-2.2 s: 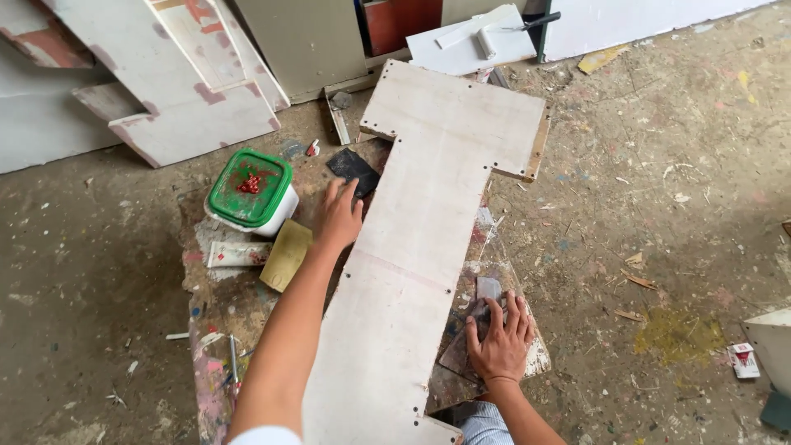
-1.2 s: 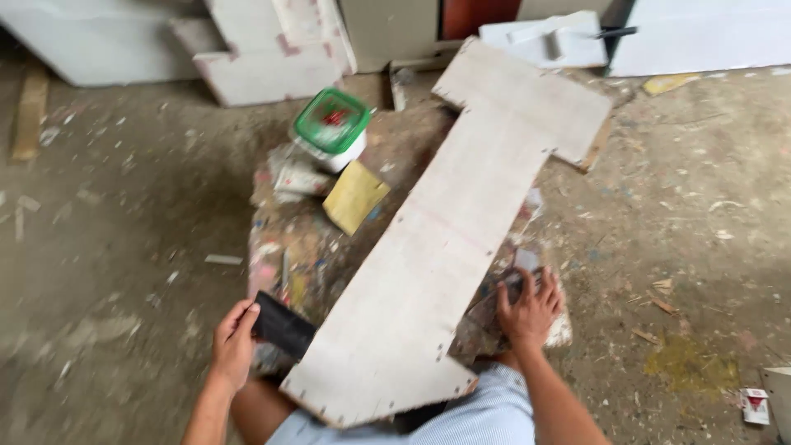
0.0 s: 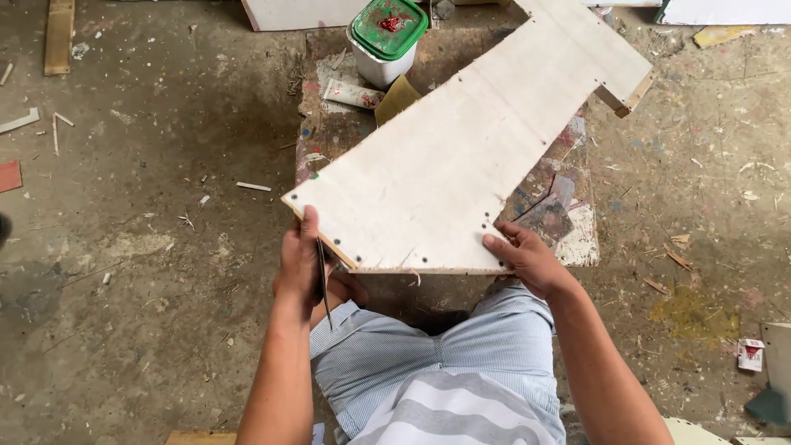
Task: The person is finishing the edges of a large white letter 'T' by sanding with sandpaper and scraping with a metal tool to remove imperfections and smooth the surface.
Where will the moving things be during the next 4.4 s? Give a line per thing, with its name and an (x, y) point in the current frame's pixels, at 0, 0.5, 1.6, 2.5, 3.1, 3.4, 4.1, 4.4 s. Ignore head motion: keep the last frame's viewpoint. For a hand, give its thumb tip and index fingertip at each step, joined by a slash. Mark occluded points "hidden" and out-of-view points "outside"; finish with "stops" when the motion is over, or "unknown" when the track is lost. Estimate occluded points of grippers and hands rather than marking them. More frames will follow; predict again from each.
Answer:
large white wooden letter: (497, 120) (485, 139) stops
black sandpaper piece: (324, 282) (309, 311) (373, 263) (359, 256) stops
wide paint-stained scraper plate: (539, 225) (539, 225) (549, 232) (696, 294) (518, 236) stops
narrow metal scraper blade: (559, 203) (559, 203) (559, 203) (559, 203) (554, 214) (557, 211) (604, 217) (542, 224)
left hand: (305, 209)/(329, 211) (282, 262)/(300, 264) (385, 218)/(375, 218) (508, 280)/(506, 287) (420, 224)/(402, 198) stops
right hand: (490, 236)/(488, 231) (458, 260)/(465, 249) (566, 231)/(590, 221) (711, 305)/(738, 298) (554, 223)/(565, 213) (539, 227)/(572, 223) (602, 235)/(613, 225) (559, 230)/(558, 221)

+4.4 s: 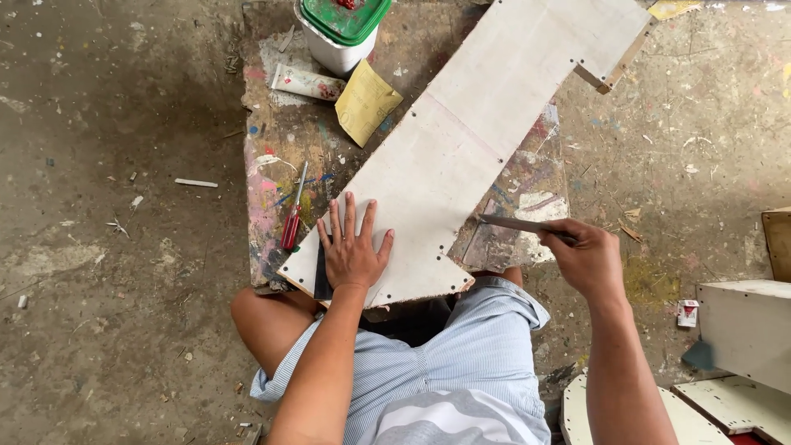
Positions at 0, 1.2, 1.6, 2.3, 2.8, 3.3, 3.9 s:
narrow metal scraper blade: (522, 225) (472, 238) (482, 242) (481, 229) (468, 241) (458, 248) (467, 259)
right hand: (542, 237)/(541, 227) (466, 244)/(477, 233) (476, 231)/(472, 242) (484, 225)/(474, 237) (475, 235)/(472, 249) (459, 245)/(459, 257) (498, 258)/(473, 245)

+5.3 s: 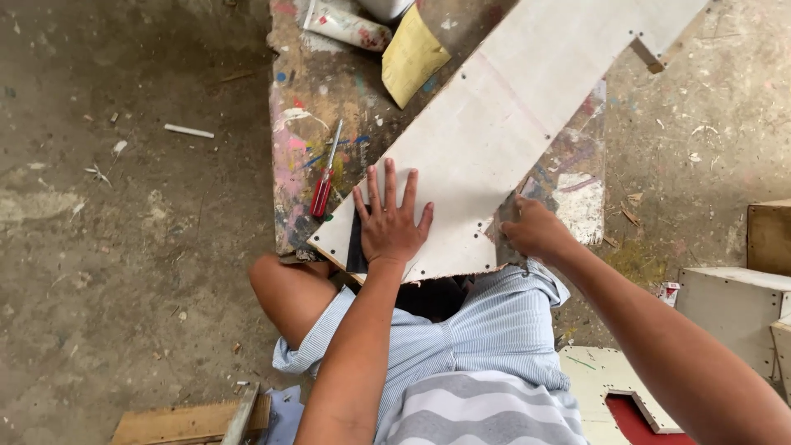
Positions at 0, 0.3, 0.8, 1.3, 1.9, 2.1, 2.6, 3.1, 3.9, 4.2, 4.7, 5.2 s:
narrow metal scraper blade: (508, 231) (500, 235) (504, 238) (495, 249) (574, 221) (595, 204) (577, 181) stops
left hand: (430, 204)/(414, 170) (430, 205)/(414, 170) (430, 205)/(413, 171) (430, 206)/(413, 172) (430, 207)/(414, 171) (432, 208)/(415, 172) (431, 207)/(415, 173) (432, 208)/(413, 175) (390, 231)/(369, 201) (379, 265)/(342, 233) (397, 297)/(394, 279) (396, 285)/(393, 279)
right hand: (498, 229)/(510, 207) (491, 233)/(508, 209) (486, 239)/(503, 214) (485, 249)/(498, 223) (574, 219)/(589, 187) (598, 199)/(623, 176) (552, 212)/(552, 199) (495, 233)/(495, 229) (584, 283)/(581, 295) (487, 277)/(482, 270) (417, 288)/(411, 276) (416, 288)/(405, 283)

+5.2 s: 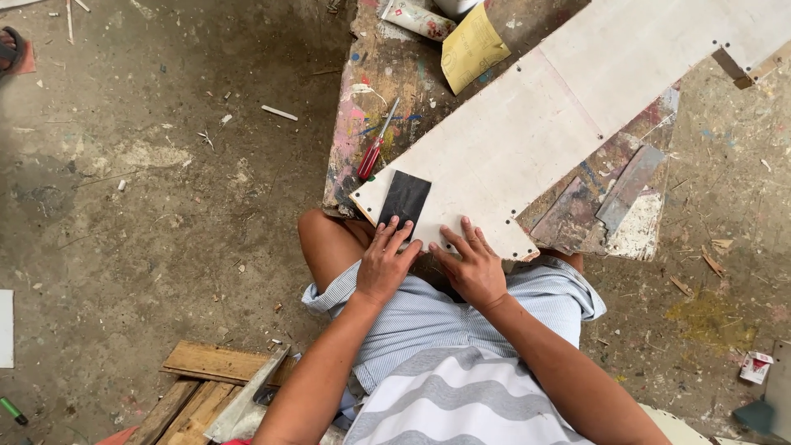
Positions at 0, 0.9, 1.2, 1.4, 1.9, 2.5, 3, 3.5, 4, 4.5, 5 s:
black sandpaper piece: (403, 205) (403, 205) (403, 205) (403, 205) (403, 208) (381, 218) (474, 286) (518, 262) (492, 259) (464, 256) (446, 257)
left hand: (421, 249)/(419, 243) (432, 258)/(432, 254) (429, 259)/(430, 255) (427, 262)/(430, 256) (407, 228)/(377, 203) (376, 235)/(352, 216) (466, 280)/(469, 266) (423, 181)/(421, 169) stops
right hand: (439, 256)/(429, 248) (442, 260)/(446, 261) (440, 267)/(442, 264) (437, 265)/(448, 265) (538, 255)/(528, 260) (588, 316)/(571, 336) (479, 295)/(485, 261) (503, 269)/(527, 253) (477, 266)/(501, 254) (446, 265)/(469, 250) (428, 262)/(449, 249)

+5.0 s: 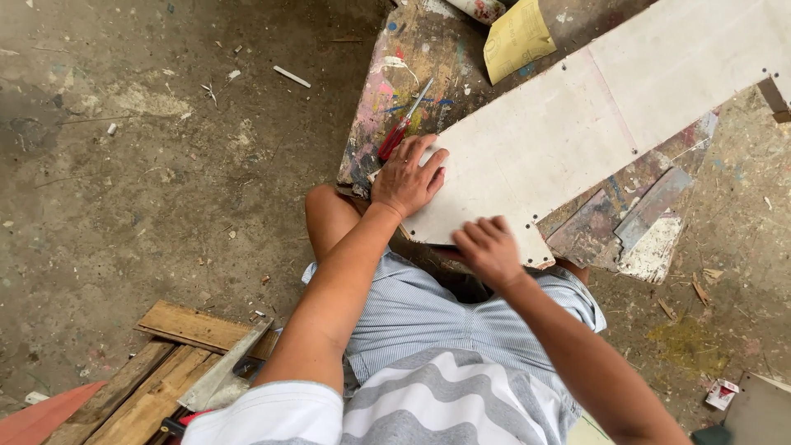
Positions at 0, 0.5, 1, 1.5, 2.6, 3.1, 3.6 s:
black sandpaper piece: (460, 250) (433, 243) (448, 248) (462, 252) (466, 250) (503, 261) hidden
right hand: (440, 252)/(463, 242) (413, 250)/(437, 237) (426, 252)/(454, 243) (432, 252)/(462, 247) (446, 253)/(473, 248) (462, 244)/(490, 247) (451, 232)/(484, 245)

